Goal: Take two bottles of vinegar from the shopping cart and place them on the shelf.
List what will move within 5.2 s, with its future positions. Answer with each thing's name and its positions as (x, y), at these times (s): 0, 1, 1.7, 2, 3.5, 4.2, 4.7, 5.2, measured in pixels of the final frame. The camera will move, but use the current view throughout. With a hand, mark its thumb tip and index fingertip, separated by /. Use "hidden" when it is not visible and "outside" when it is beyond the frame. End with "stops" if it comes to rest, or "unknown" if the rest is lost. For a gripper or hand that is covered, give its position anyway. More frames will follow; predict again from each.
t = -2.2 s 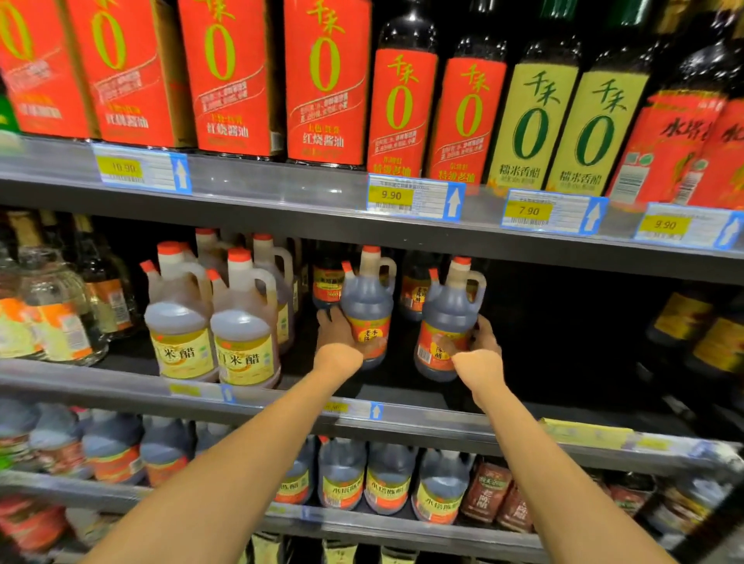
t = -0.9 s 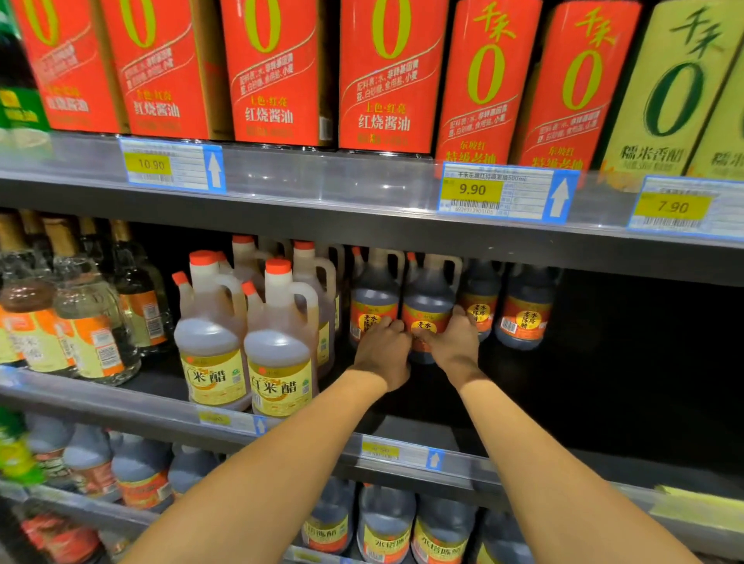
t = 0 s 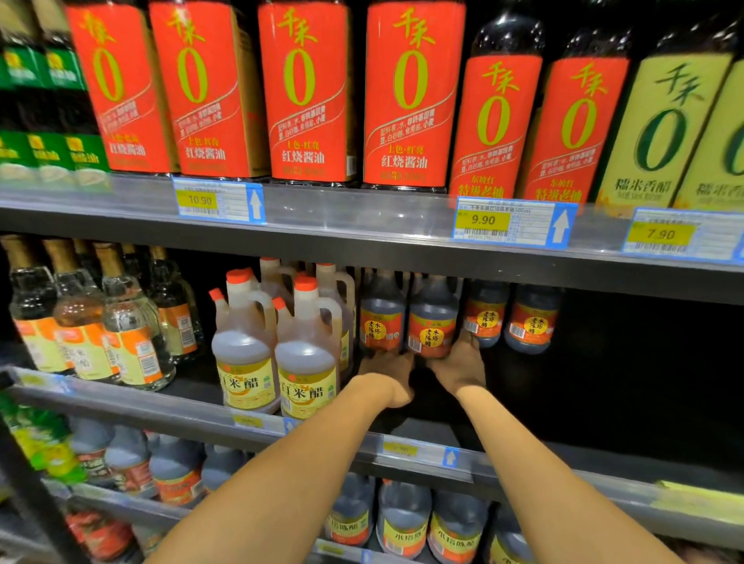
left hand: (408, 389)/(408, 361) (425, 437)/(389, 371) outside unknown
right hand: (424, 356)/(458, 333) (452, 437)/(467, 356) outside unknown

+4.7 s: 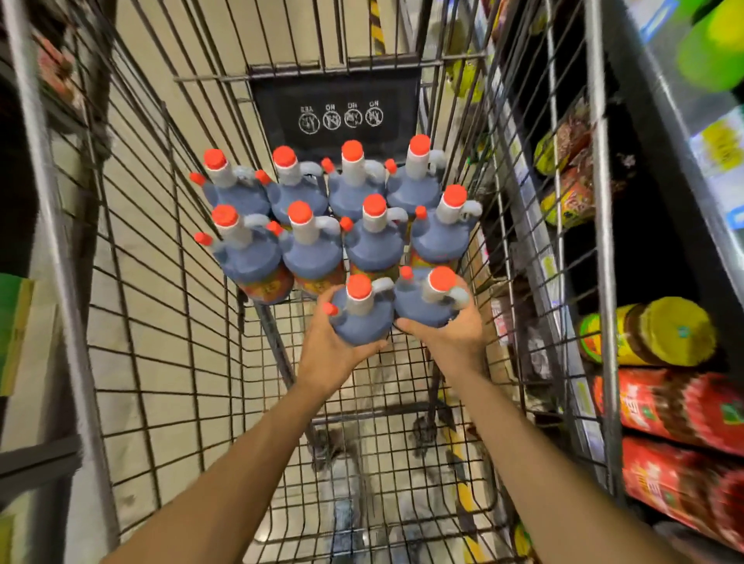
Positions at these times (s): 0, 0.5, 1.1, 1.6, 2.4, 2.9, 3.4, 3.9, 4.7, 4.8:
dark vinegar jug with red cap: (360, 314) (353, 313) (345, 326) outside hidden hidden hidden hidden hidden hidden
dark vinegar jug with red cap: (427, 302) (423, 308) (423, 327) hidden hidden hidden hidden hidden hidden hidden
left hand: (388, 348)/(349, 296) (377, 348)/(343, 302) (370, 348)/(344, 306) unknown
right hand: (399, 325)/(434, 285) (392, 338)/(425, 300) (399, 359)/(428, 308) unknown

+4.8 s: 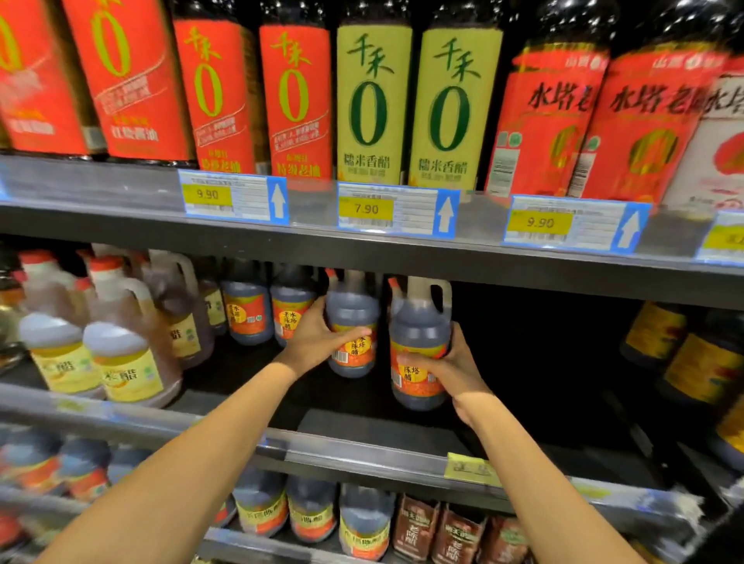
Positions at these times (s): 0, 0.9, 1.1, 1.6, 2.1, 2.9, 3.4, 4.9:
dark vinegar jug with red cap: (352, 326) (355, 311) (355, 312) (352, 313) (347, 309) stops
dark vinegar jug with red cap: (420, 345) (399, 316) stops
left hand: (367, 333)/(352, 302) (356, 310)/(339, 303) (354, 313)/(341, 310) (339, 353)/(336, 332) (259, 377)/(240, 336) outside unknown
right hand: (398, 361)/(427, 327) (385, 324)/(417, 313) (384, 324)/(419, 312) (391, 370)/(441, 348) (320, 394)/(356, 360) outside unknown

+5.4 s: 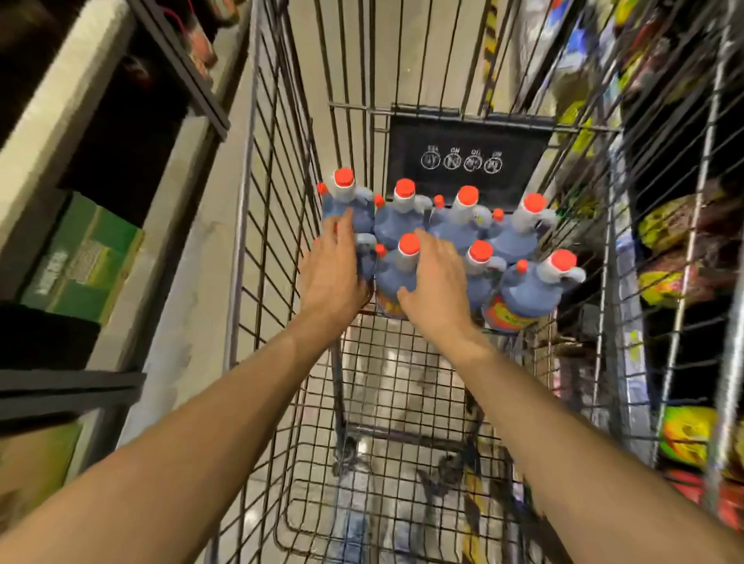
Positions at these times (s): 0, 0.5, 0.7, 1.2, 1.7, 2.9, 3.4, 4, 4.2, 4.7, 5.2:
dark vinegar jug with red cap: (358, 262) (378, 328) (388, 334) (392, 302) (402, 345) hidden hidden hidden hidden hidden hidden
dark vinegar jug with red cap: (398, 277) (430, 343) (446, 347) (440, 342) (491, 362) hidden hidden hidden hidden hidden hidden
left hand: (365, 279)/(348, 220) (403, 314)/(392, 298) (413, 342)/(386, 302) (415, 349)/(385, 299) (429, 382)/(399, 331) unknown
right hand: (406, 286)/(410, 248) (435, 337)/(446, 323) (430, 364)/(454, 323) (426, 380)/(450, 337) (480, 417)/(490, 356) unknown

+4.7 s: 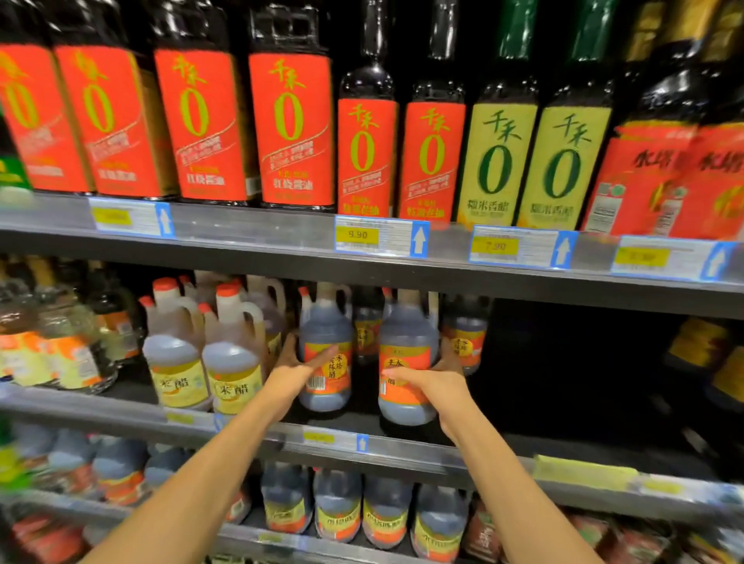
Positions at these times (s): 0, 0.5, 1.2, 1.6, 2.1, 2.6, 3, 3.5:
dark vinegar jug with red cap: (325, 351) (329, 342) (319, 334) (314, 330) (313, 339) (313, 339) hidden hidden
dark vinegar jug with red cap: (408, 358) (385, 357) (372, 345) (365, 343) (364, 343) (364, 343) hidden hidden
left hand: (340, 349)/(318, 333) (338, 359)/(317, 328) (324, 354)/(291, 312) (327, 358)/(286, 325) (328, 394)/(299, 361) outside unknown
right hand: (384, 376)/(409, 343) (365, 383)/(389, 341) (355, 368)/(383, 343) (346, 362)/(380, 341) (342, 385)/(386, 373) outside outside outside

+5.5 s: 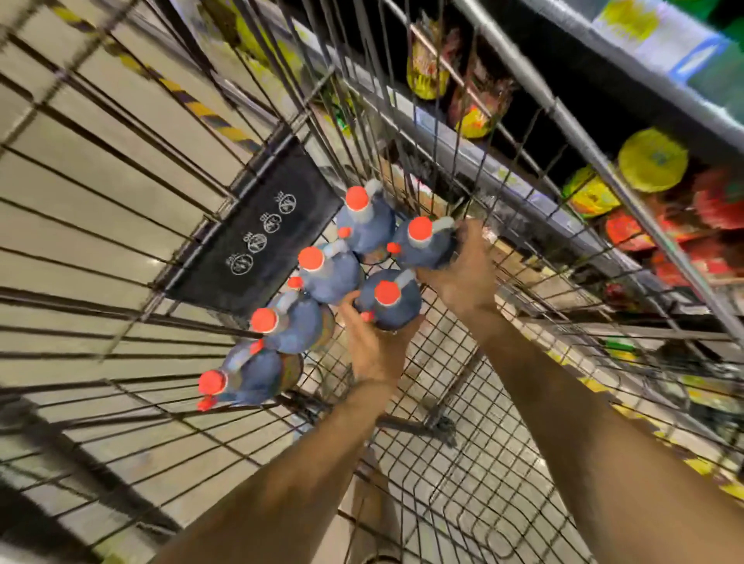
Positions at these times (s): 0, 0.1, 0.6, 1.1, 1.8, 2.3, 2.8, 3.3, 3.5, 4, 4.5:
dark vinegar jug with red cap: (389, 300) (390, 309) (382, 341) (383, 334) (422, 401) hidden hidden hidden hidden hidden hidden
dark vinegar jug with red cap: (427, 243) (424, 251) (422, 283) (441, 298) (615, 444) hidden hidden hidden hidden hidden hidden
left hand: (402, 319)/(365, 298) (382, 315)/(384, 306) (355, 327)/(376, 340) (400, 371)/(373, 327) (474, 374)/(443, 313) unknown
right hand: (408, 273)/(438, 241) (407, 286)/(431, 242) (406, 317)/(429, 266) (422, 336)/(441, 292) (683, 471)/(585, 381) unknown

